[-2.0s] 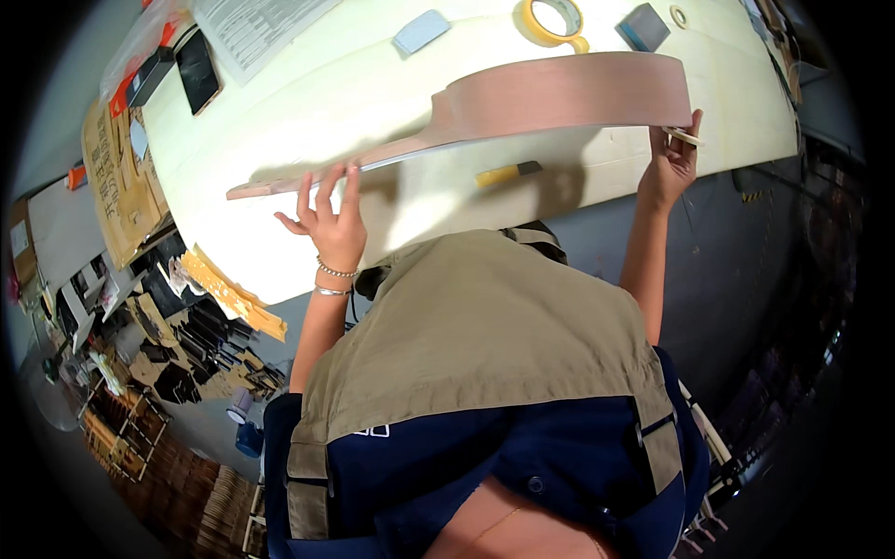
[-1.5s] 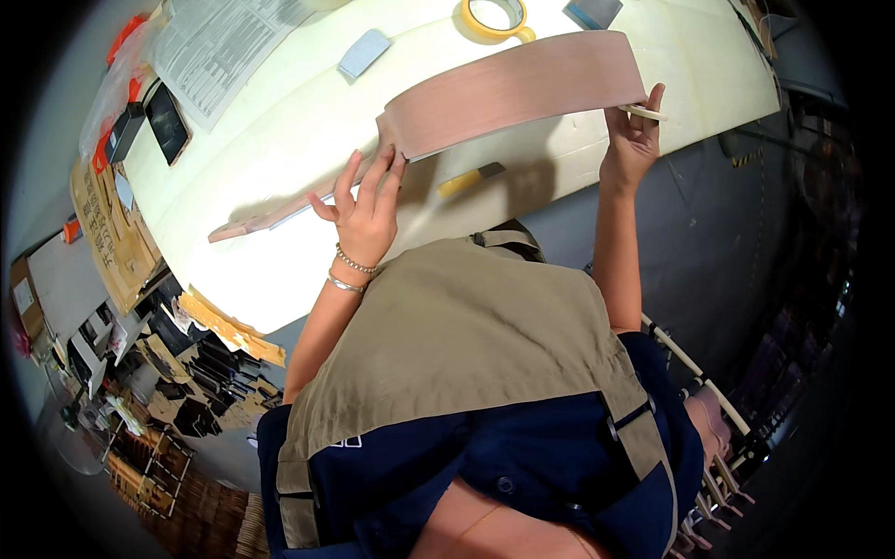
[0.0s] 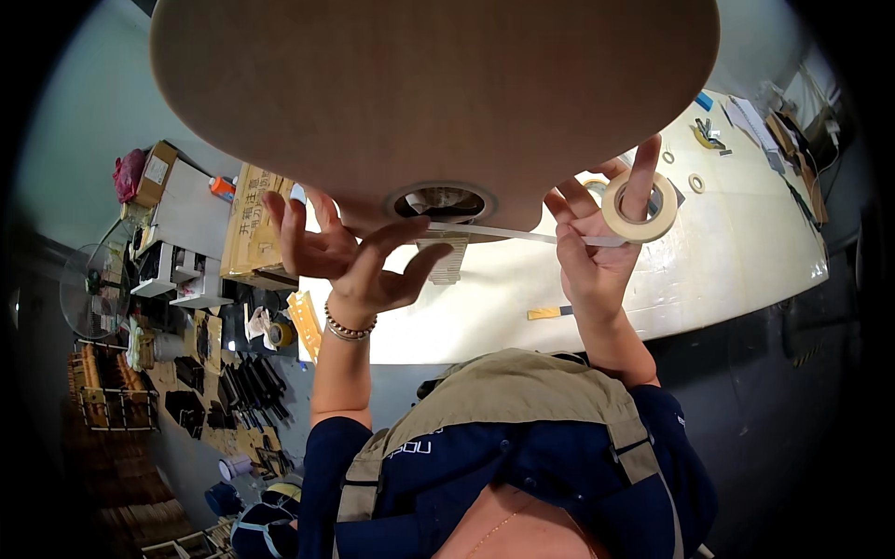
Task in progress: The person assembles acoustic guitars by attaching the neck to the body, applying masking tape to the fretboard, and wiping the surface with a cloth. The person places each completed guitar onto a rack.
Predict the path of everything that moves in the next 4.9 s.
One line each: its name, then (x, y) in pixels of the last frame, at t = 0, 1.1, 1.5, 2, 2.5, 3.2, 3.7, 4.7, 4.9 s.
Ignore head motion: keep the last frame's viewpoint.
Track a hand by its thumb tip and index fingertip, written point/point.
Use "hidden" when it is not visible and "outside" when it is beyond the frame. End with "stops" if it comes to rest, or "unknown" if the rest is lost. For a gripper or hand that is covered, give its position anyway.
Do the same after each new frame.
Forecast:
unfinished wooden ukulele with paper-stuffed sound hole: (441, 161) (462, 154) (469, 154) (452, 155) (270, 212) (457, 269) (457, 272) (457, 278) (458, 280)
small narrow cream tape roll: (640, 205) (674, 194) (679, 192) (660, 177) (419, 254) (530, 289) (528, 290) (645, 305) (643, 305)
left hand: (441, 234)/(423, 226) (448, 239)/(465, 221) (455, 243)/(473, 225) (453, 245)/(469, 225) (334, 272)/(322, 264) (457, 317)/(444, 296) (442, 312)/(441, 300) (446, 314)/(452, 303) (462, 319)/(478, 299)
right hand: (566, 224)/(652, 138) (585, 199)/(683, 122) (591, 190)/(697, 122) (567, 194)/(654, 117) (398, 295)/(408, 221) (496, 306)/(523, 261) (515, 297)/(517, 272) (628, 302)/(647, 284) (625, 302)/(646, 284)

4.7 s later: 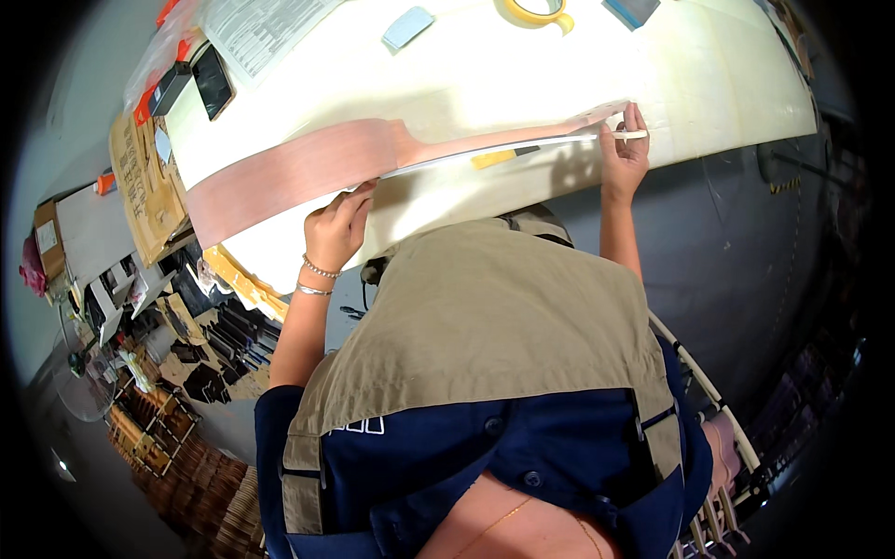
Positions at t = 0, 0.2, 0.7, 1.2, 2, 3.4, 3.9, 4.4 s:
unfinished wooden ukulele with paper-stuffed sound hole: (361, 151) (362, 154) (361, 158) (358, 155) (353, 156) (330, 172) (334, 166) (545, 300)
small narrow cream tape roll: (631, 134) (628, 135) (622, 137) (617, 137) (671, 156) (660, 124) stops
left hand: (365, 201)/(367, 186) (387, 199)/(398, 170) (424, 195)/(448, 157) (548, 156)/(568, 129) (504, 159)/(507, 118) (326, 188)/(315, 156) (234, 202)/(212, 193) (374, 270)/(382, 202)
right hand: (604, 127)/(628, 105) (600, 128)/(626, 105) (595, 129)/(620, 106) (592, 129)/(616, 107) (651, 152)/(668, 146) (545, 157)/(540, 124) (461, 144)/(436, 156) (683, 445)/(713, 411)

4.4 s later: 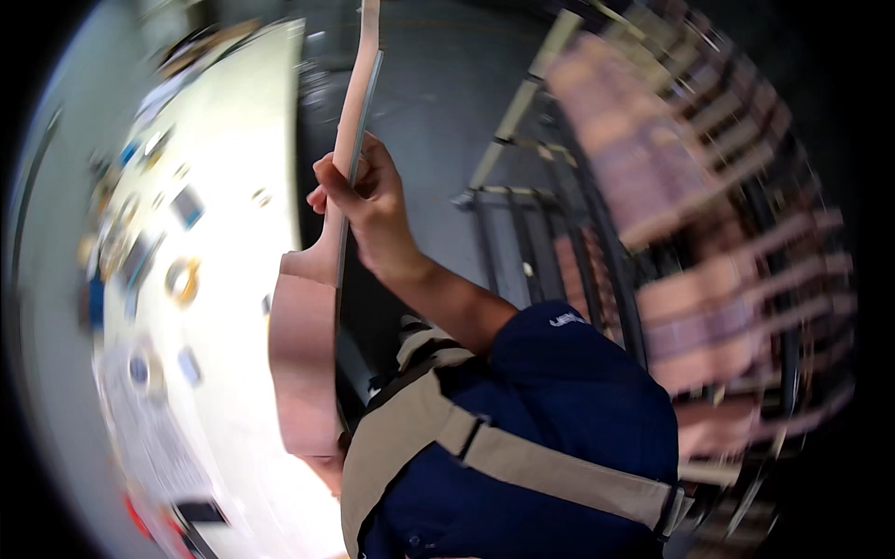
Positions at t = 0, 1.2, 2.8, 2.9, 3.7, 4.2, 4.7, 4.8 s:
unfinished wooden ukulele with paper-stuffed sound hole: (308, 300) (688, 231) hidden hidden hidden hidden hidden hidden
unfinished wooden ukulele with open sound hole: hidden (721, 283) (249, 433) (259, 444) (231, 444) stops
short yellow tape strip: hidden hidden (263, 408) (263, 408) (263, 408) (257, 412) (264, 452) (292, 533)
left hand: (342, 434)/(293, 415) (441, 309)/(435, 278) (300, 522)/(296, 524) (310, 529)/(309, 538) (273, 424)/(247, 425) (269, 430)/(252, 433) (265, 458)/(269, 467) (294, 535)/(301, 538)
right hand: (345, 161)/(344, 137) (751, 203)/(770, 211) (244, 284)/(244, 305) (246, 306)/(249, 325) (224, 317)/(237, 313) (224, 316)/(236, 313) (222, 312)/(231, 309) (220, 309)/(230, 309)

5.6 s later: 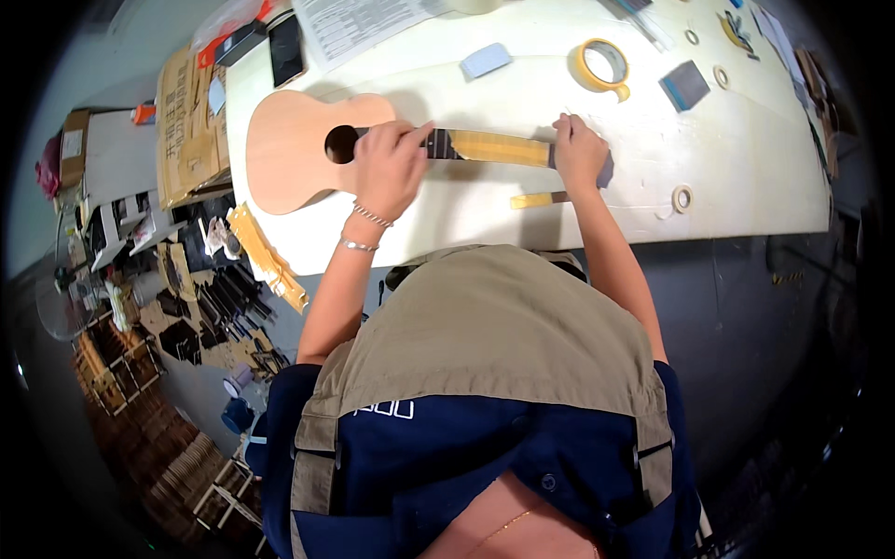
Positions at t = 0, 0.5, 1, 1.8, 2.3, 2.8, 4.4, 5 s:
yellow masking tape roll: (600, 66) (600, 66) (600, 66) (600, 66) (600, 66) (603, 65) (630, 172) (622, 172)
long yellow tape strip: (501, 147) (508, 149) (516, 150) (577, 190) (266, 257) hidden hidden hidden
left hand: (420, 153)/(430, 130) (456, 158)/(462, 128) (465, 153)/(469, 135) (505, 177)/(492, 179) (273, 264)/(276, 277) (290, 201)/(267, 201) (353, 137)/(322, 118) (507, 194)/(508, 140)
right hand: (563, 118)/(560, 127) (559, 118)/(557, 130) (558, 119)/(557, 130) (555, 116)/(555, 130) (568, 116)/(563, 124) (601, 89)/(610, 76) (596, 162)/(651, 146) (581, 154)/(620, 137)

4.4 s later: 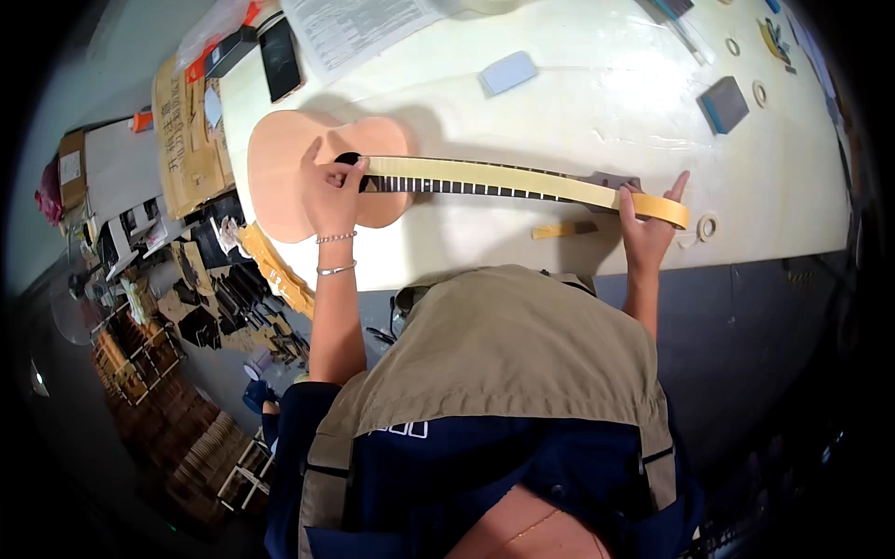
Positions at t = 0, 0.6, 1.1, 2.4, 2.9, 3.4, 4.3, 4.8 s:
yellow masking tape roll: (657, 210) (646, 204) (652, 200) (604, 209) (679, 211) (666, 205) (655, 199) (657, 197)
small blade with yellow taped handle: (564, 229) (564, 229) (548, 232) (526, 232) (526, 232) (526, 232) (530, 221) (552, 196)
left hand: (358, 163)/(323, 143) (526, 222)/(528, 168) (548, 231)/(542, 215) (508, 203)/(505, 204) (365, 169)/(354, 167) (379, 190)/(345, 158) (529, 226)/(521, 211) (559, 186)/(549, 159)
right hand: (622, 190)/(680, 173) (606, 178)/(648, 161) (622, 180)/(636, 147) (641, 229)/(644, 181) (633, 184)/(662, 160) (631, 183)/(687, 164) (618, 175)/(644, 157) (619, 178)/(632, 161)

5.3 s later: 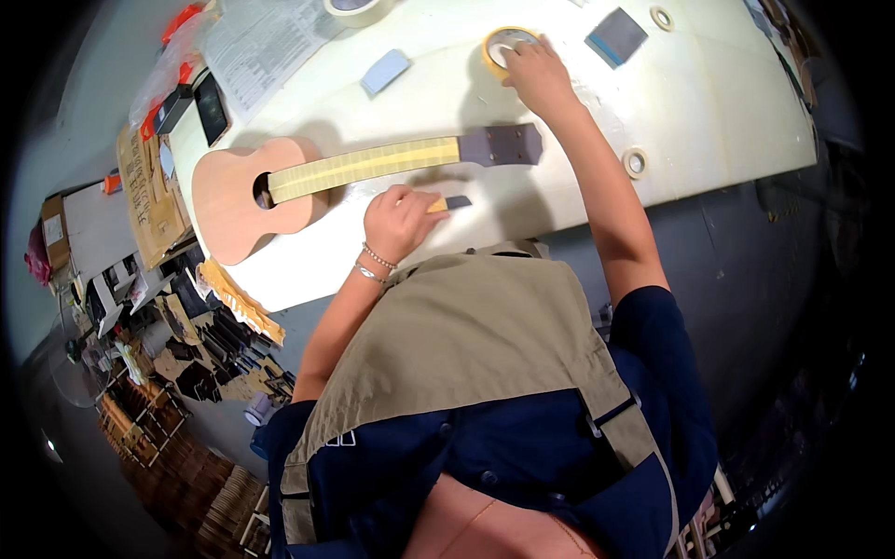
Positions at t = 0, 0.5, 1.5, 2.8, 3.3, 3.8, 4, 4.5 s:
wide white masking tape roll: (358, 8) (358, 8) (358, 8) (358, 8) (358, 8) (358, 8) (358, 8) outside
small pale blue card: (385, 71) (385, 71) (301, 203) (377, 79) stops
left hand: (445, 210)/(441, 186) (299, 182)/(274, 153) (265, 188)/(234, 175) (293, 188)/(292, 193) (236, 278)/(231, 276) (214, 282)/(215, 293) (243, 159)/(237, 151) (308, 68)/(309, 56)
right hand: (505, 76)/(501, 55) (466, 118)/(455, 98) (306, 206)/(294, 195) (401, 134)/(400, 130) (405, 128)/(402, 123) (398, 99)/(390, 94) (365, 30)/(356, 7) (426, 2)/outside

